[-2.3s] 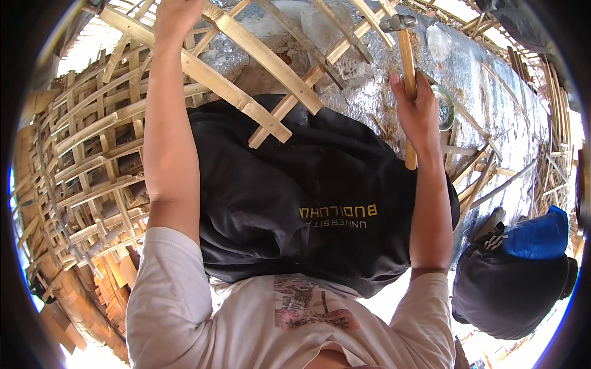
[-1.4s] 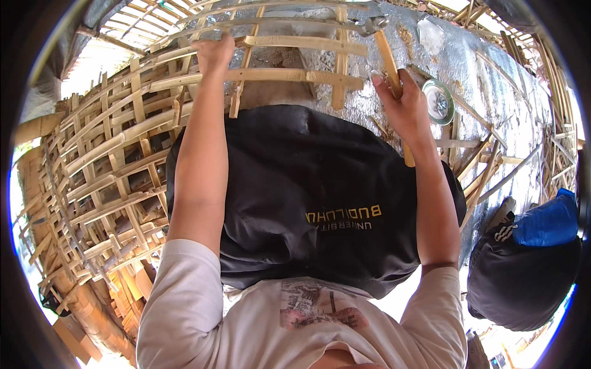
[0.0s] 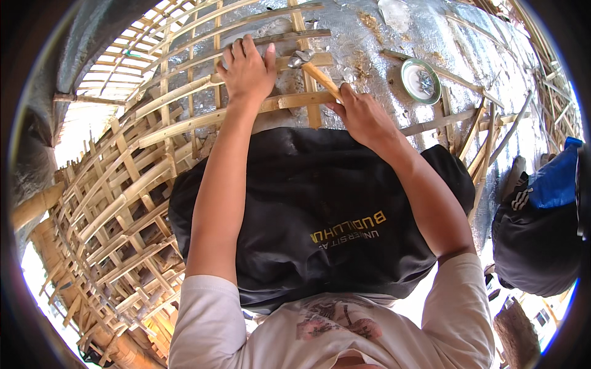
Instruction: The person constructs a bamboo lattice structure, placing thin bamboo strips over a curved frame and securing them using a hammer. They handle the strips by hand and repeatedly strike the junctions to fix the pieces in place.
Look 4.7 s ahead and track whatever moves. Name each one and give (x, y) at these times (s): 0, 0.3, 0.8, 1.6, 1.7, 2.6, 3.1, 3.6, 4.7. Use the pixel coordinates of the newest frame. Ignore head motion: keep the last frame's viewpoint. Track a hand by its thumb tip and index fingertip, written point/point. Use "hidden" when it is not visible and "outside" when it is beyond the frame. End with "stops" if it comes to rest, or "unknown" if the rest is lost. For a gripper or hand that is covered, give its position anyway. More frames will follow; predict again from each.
wooden-handled hammer: (327, 83) (332, 76) (349, 50) (343, 69) (343, 60) (356, 68) stops
small bamboo lattice panel: (235, 48) (238, 49) (237, 52) (235, 57) (232, 58) (227, 55) (231, 58) stops
right hand: (329, 102)/(345, 97) (338, 94)/(350, 92) (352, 74)/(359, 81) (350, 77)/(359, 89) (348, 76)/(354, 85) (357, 82)/(363, 88) (361, 78)/(369, 84) stops

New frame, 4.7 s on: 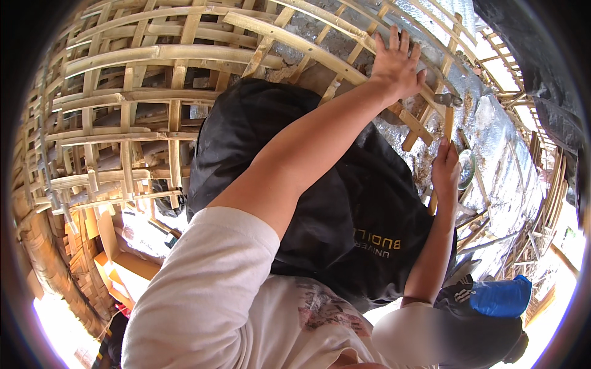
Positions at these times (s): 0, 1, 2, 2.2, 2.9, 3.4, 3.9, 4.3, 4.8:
wooden-handled hammer: (448, 132) (440, 132) (443, 127) (461, 133) (501, 150) (500, 151) (510, 175) (509, 183) (456, 146)
small bamboo lattice panel: (371, 30) (365, 24) outside outside outside (521, 70) (540, 89) (536, 56) (524, 37)
left hand: (424, 70)/(416, 42) outside outside outside unknown
right hand: (445, 140)/(441, 146) (434, 142)/(439, 140) (445, 138)/(442, 147) (458, 136)/(452, 144) (501, 156)/(483, 157) (499, 154)/(483, 156) (505, 172)/(496, 172) (505, 179)/(495, 177) (449, 150)/(451, 158)

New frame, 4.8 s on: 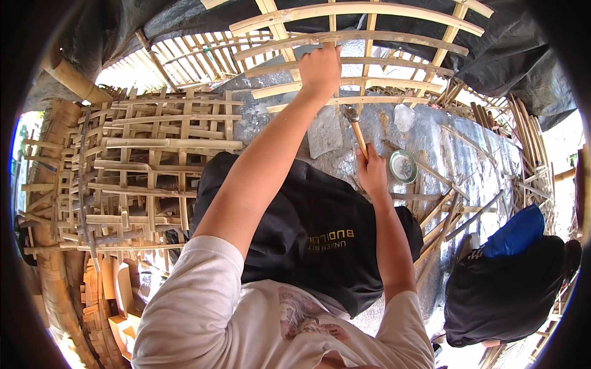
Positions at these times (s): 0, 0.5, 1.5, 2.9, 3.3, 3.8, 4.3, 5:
wooden-handled hammer: (362, 144) (345, 148) (334, 132) (330, 132) (332, 136) (330, 128) (331, 128) (327, 135)
small bamboo lattice panel: (349, 42) (343, 54) (343, 73) (346, 78) stops
left hand: (340, 49)/(329, 53) (328, 45)/(322, 45) (327, 33)/(319, 32) (328, 34)/(321, 38) stops
right hand: (358, 149)/(365, 154) (345, 154)/(352, 157) (335, 141)/(342, 142) (330, 142)/(337, 143) (331, 143)/(338, 145) (329, 139)/(336, 139) (328, 138)/(334, 138) (328, 144)/(334, 144)

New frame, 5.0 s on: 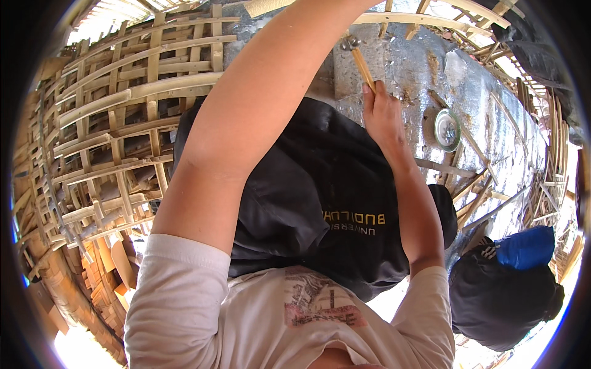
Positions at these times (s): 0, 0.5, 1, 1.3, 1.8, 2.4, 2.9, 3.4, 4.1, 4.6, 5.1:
wooden-handled hammer: (366, 74) (364, 69) (370, 64) (358, 79) (380, 77) (495, 160) (485, 177) (481, 176) (481, 182) (483, 177) (485, 174)
small bamboo lattice panel: (411, 7) (402, 7) (398, 8) outside outside outside outside outside (428, 87) (370, 176) (379, 175)
left hand: outside outside outside outside outside outside outside outside (348, 67)/(349, 54) (365, 128)/(355, 122) (364, 130)/(357, 126)
right hand: (365, 87)/(373, 89) (365, 83)/(375, 85) (363, 79)/(373, 81) (360, 92)/(368, 94) (380, 91)/(389, 90) (495, 156)/(482, 153) (494, 173)/(483, 168) (492, 170)/(481, 166) (491, 172)/(481, 170) (487, 171)/(476, 165) (487, 171)/(477, 166)

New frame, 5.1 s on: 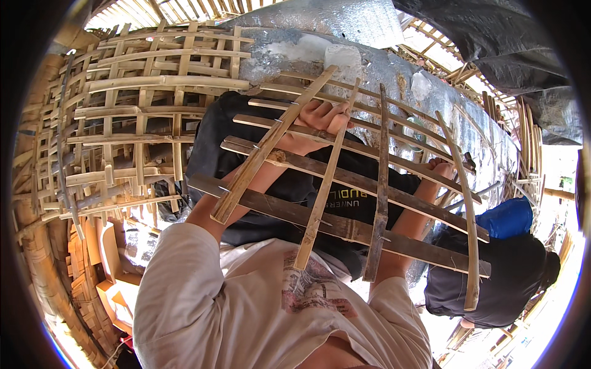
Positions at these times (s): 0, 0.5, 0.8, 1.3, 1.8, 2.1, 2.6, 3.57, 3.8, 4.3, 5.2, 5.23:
wooden-handled hammer: (450, 164) (450, 167) (449, 166) (448, 165) (448, 165) (448, 165) (447, 165) (448, 164) (447, 163) (463, 196) (461, 212) (461, 206)
small bamboo lattice panel: (358, 152) (359, 153) (360, 154) (359, 153) (359, 154) (360, 155) (359, 153) (359, 154) (359, 154) (349, 160) (345, 168) (345, 168)
left hand: (346, 121)/(341, 116) (344, 123)/(341, 118) (347, 122)/(341, 117) (345, 121)/(341, 116) (346, 122)/(341, 119) (346, 123)/(340, 119) (351, 123)/(342, 120) (347, 122)/(340, 119) (348, 123)/(341, 119) (340, 129)/(339, 120) (335, 141)/(344, 134) (335, 140)/(344, 134)
right hand: (451, 162)/(441, 159) (451, 163)/(441, 161) (450, 163)/(441, 161) (449, 165)/(441, 163) (449, 166)/(440, 164) (449, 167)/(441, 165) (449, 169)/(441, 167) (450, 174)/(442, 172) (450, 175)/(442, 173) (449, 184)/(448, 189) (457, 215)/(449, 222) (456, 211)/(449, 217)

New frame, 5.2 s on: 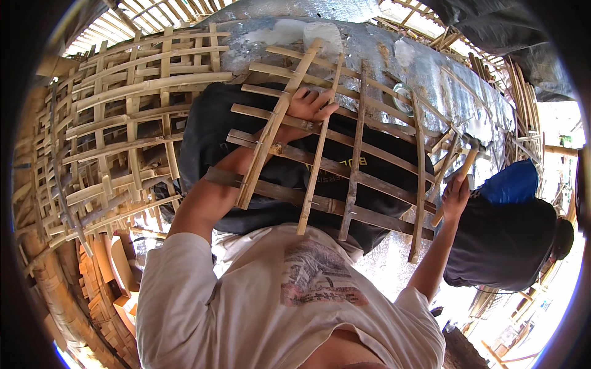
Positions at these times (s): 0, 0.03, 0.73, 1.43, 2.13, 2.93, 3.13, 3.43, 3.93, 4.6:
wooden-handled hammer: (464, 170) (463, 163) (362, 57) (350, 37) (336, 50) (343, 57) (354, 65) (355, 66) (336, 53) (337, 80)
right hand: (461, 174)/(454, 182) (460, 169)/(453, 177) (360, 58)/(364, 74) (343, 33)/(349, 47) (332, 49)/(339, 61) (344, 59)/(349, 78) (355, 70)/(358, 89) (357, 72)/(361, 88) (334, 59)/(341, 70) (340, 81)/(346, 86)

